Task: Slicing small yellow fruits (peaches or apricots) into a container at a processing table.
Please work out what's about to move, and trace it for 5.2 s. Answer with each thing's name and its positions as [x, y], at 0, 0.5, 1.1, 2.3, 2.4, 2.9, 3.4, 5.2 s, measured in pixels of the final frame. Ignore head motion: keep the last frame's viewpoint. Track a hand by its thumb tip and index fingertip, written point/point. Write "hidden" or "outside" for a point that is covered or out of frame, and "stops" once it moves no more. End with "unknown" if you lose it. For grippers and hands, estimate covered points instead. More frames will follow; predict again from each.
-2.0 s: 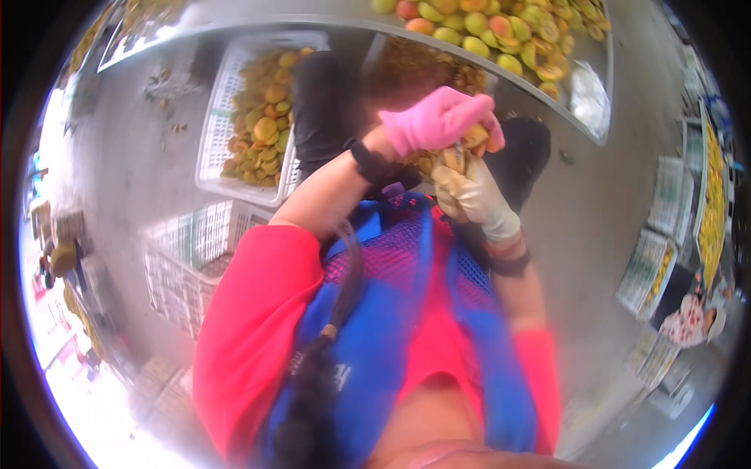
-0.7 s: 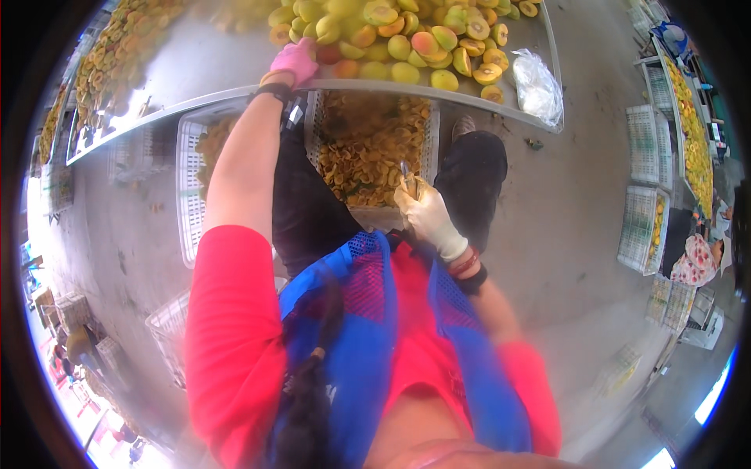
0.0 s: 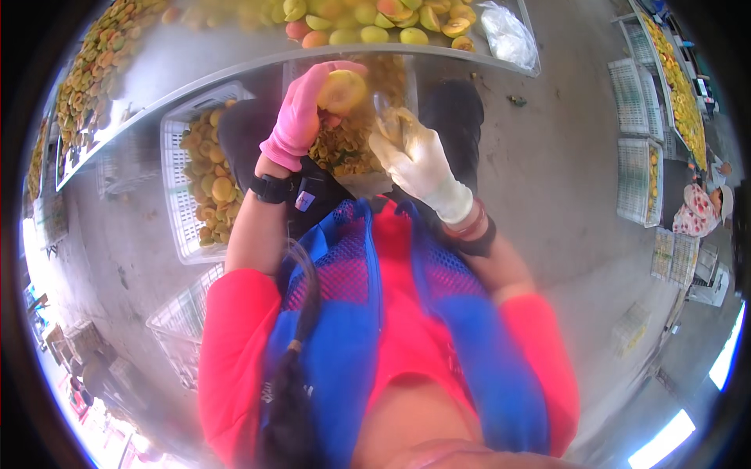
small pitting knife: [385, 116] [378, 134] [374, 140] [374, 139] [377, 133] [381, 135] [384, 129] [413, 93]
yellow-green peach half: [341, 90] [364, 106] [370, 110] hidden hidden hidden hidden hidden
orange peach half: [315, 40] [315, 40] [315, 40] [315, 40] [315, 40] [318, 38] [312, 26] [372, 79]
left hand: [318, 61]/[360, 73] [346, 72]/[388, 90] [343, 73]/[391, 97] [223, 91]/[224, 97] [209, 106]/[196, 107] [326, 40]/[308, 29] [298, 13]/[315, 15] [376, 94]/[369, 63]
right hand: [375, 142]/[378, 134] [366, 151]/[366, 152] [359, 158]/[365, 164] [367, 162]/[373, 164] [368, 156]/[373, 157] [373, 153]/[377, 158] [374, 148]/[378, 152] [389, 118]/[390, 119]

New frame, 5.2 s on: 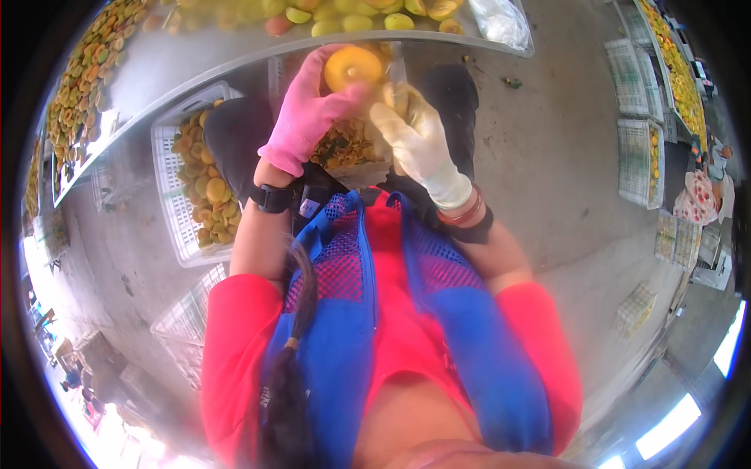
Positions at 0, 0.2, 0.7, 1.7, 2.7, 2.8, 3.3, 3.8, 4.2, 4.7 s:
small pitting knife: [398, 80] [374, 105] [376, 103] [367, 122] [368, 113] [368, 114] [375, 106] [380, 104] [358, 113] [357, 111]
orange peach half: [353, 69] [347, 66] [362, 79] [370, 96] [338, 108] [338, 108] [351, 104] [317, 107] [329, 114] [334, 124]
left hand: [359, 84]/[350, 52] [348, 70]/[343, 52] [340, 66]/[357, 56] [350, 70]/[386, 85] [316, 74]/[345, 88] [320, 74]/[349, 89] [344, 77]/[352, 89] [303, 70]/[335, 86] [323, 73]/[345, 94] [333, 80]/[344, 96]
right hand: [374, 108]/[376, 109] [357, 125]/[358, 128] [360, 121]/[359, 130] [369, 130]/[366, 155] [355, 127]/[366, 111] [356, 128]/[368, 113] [362, 123]/[374, 111] [371, 114]/[381, 103] [362, 131]/[365, 117] [366, 122]/[367, 115]

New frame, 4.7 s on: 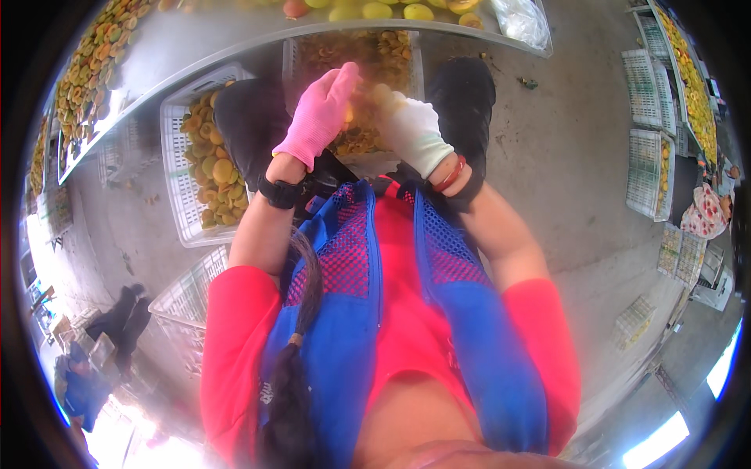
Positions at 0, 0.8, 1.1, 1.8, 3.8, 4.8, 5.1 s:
small pitting knife: [373, 98] [374, 107] [372, 91] [392, 99] [368, 90] hidden hidden
orange peach half: [350, 108] [215, 138] hidden hidden hidden hidden hidden
yellow-green peach half: hidden hidden hidden hidden [336, 68] [356, 62] [350, 64]
left hand: [351, 65]/[361, 82] [199, 113]/[213, 111] [212, 84]/[213, 76] outside/[314, 1] [325, 57]/[340, 43] [360, 57]/[362, 45] [356, 57]/[359, 44]
right hand: [382, 110]/[383, 103] [376, 116]/[381, 109] [369, 104]/[376, 95] [390, 123]/[387, 89] [358, 120]/[357, 102] [357, 108]/[358, 82] [370, 113]/[366, 96]

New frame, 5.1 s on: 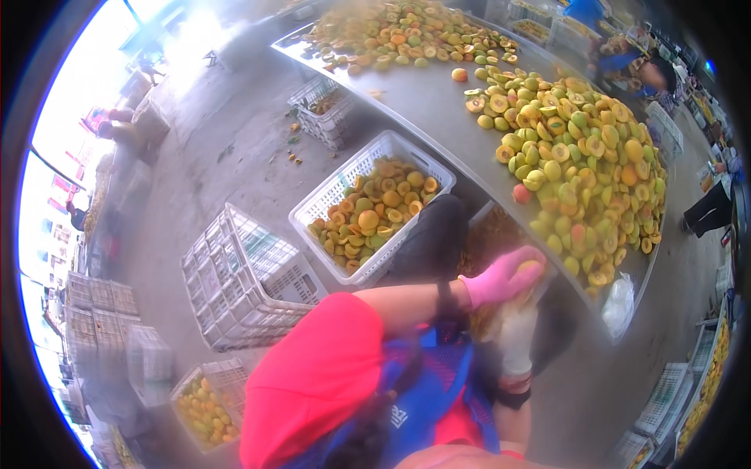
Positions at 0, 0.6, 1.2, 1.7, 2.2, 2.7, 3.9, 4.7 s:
small pitting knife: hidden hidden hidden hidden hidden [498, 299] hidden [517, 282]
yellow-green peach half: [529, 269] [534, 278] [536, 294] [532, 296] [527, 267] hidden hidden hidden
red-skinned peach half: [521, 193] [521, 193] [521, 193] [521, 193] [521, 193] [521, 193] [542, 208] [522, 259]
left hand: [537, 269]/[542, 262] [547, 259]/[546, 273] [549, 269]/[553, 281] [545, 280]/[544, 294] [529, 240]/[533, 265] [404, 170]/[388, 164] [540, 219]/[538, 211] [522, 232]/[536, 250]
right hand: [503, 301]/[509, 289] [506, 297]/[513, 284] [508, 304]/[510, 297] [496, 316]/[501, 319] [489, 314]/[498, 294] [491, 312]/[509, 294] [510, 309]/[532, 290] [497, 295]/[511, 284]

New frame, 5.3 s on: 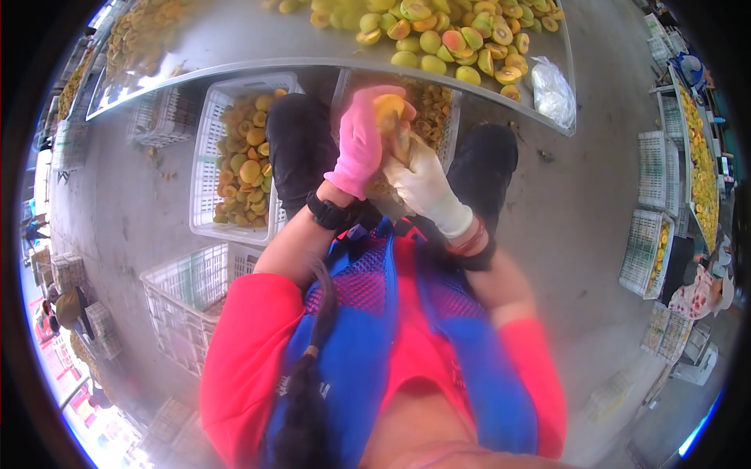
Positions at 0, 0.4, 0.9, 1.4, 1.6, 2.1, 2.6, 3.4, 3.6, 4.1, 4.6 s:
small pitting knife: [399, 143] [398, 141] [395, 143] [390, 150] [396, 159] [388, 153] [397, 150] [447, 123] [465, 110] [428, 138] [420, 145]
red-skinned peach half: [391, 111] [395, 108] [394, 111] [387, 120] [399, 130] [367, 97] hidden hidden hidden hidden hidden
yellow peach half: hidden hidden hidden hidden hidden hidden hidden [411, 46] [432, 105] [416, 116] [420, 120]
left hand: [375, 96]/[397, 93] [367, 88]/[405, 94] [376, 98]/[403, 94] [362, 79]/[409, 116] [394, 91]/[417, 128] [337, 60]/[386, 79] [298, 67]/[292, 51] [406, 61]/[415, 38] [411, 113]/[434, 82] [405, 95]/[425, 88] [404, 82]/[437, 102]
right hand: [381, 160]/[380, 138] [382, 156]/[379, 139] [379, 158]/[378, 153] [380, 173]/[383, 176] [384, 180]/[384, 181] [379, 172]/[380, 174] [398, 160]/[405, 139] [429, 137]/[435, 126] [447, 111]/[449, 102] [416, 150]/[427, 142] [405, 155]/[410, 137]

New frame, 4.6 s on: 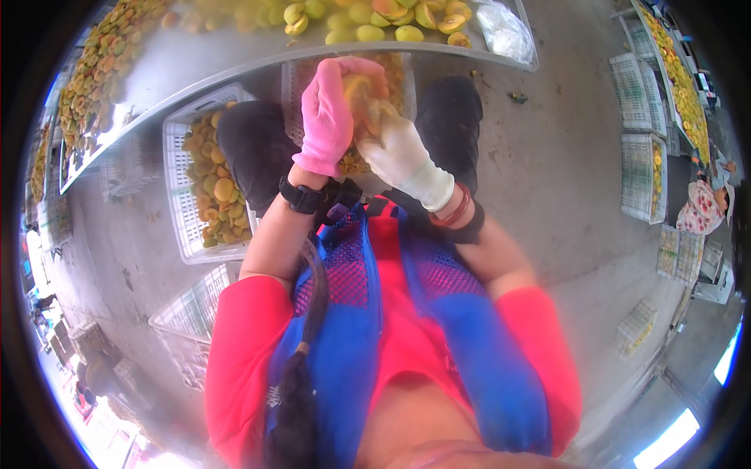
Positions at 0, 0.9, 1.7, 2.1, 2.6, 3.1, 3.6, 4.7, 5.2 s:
small pitting knife: [370, 118] [374, 120] [368, 122] [368, 124] [363, 127] [350, 143] [362, 131] [382, 113] [387, 103]
yellow peach half: [358, 93] [363, 92] [361, 93] [362, 94] [357, 100] [349, 106] hidden hidden hidden
yellow-orange peach half: hidden hidden hidden hidden hidden hidden hidden [337, 21] [365, 81]
left hand: [327, 60]/[372, 70] [336, 60]/[377, 73] [332, 56]/[376, 81] [335, 58]/[376, 83] [327, 60]/[379, 91] [325, 62]/[368, 94] [203, 83]/[198, 86] [338, 16]/[342, 23] [339, 56]/[375, 57]
right hand: [357, 133]/[357, 113] [358, 134]/[358, 117] [358, 136]/[352, 120] [357, 135]/[353, 122] [357, 148]/[356, 152] [346, 170]/[344, 165] [356, 150]/[358, 149] [370, 129]/[373, 126] [369, 124]/[377, 116]

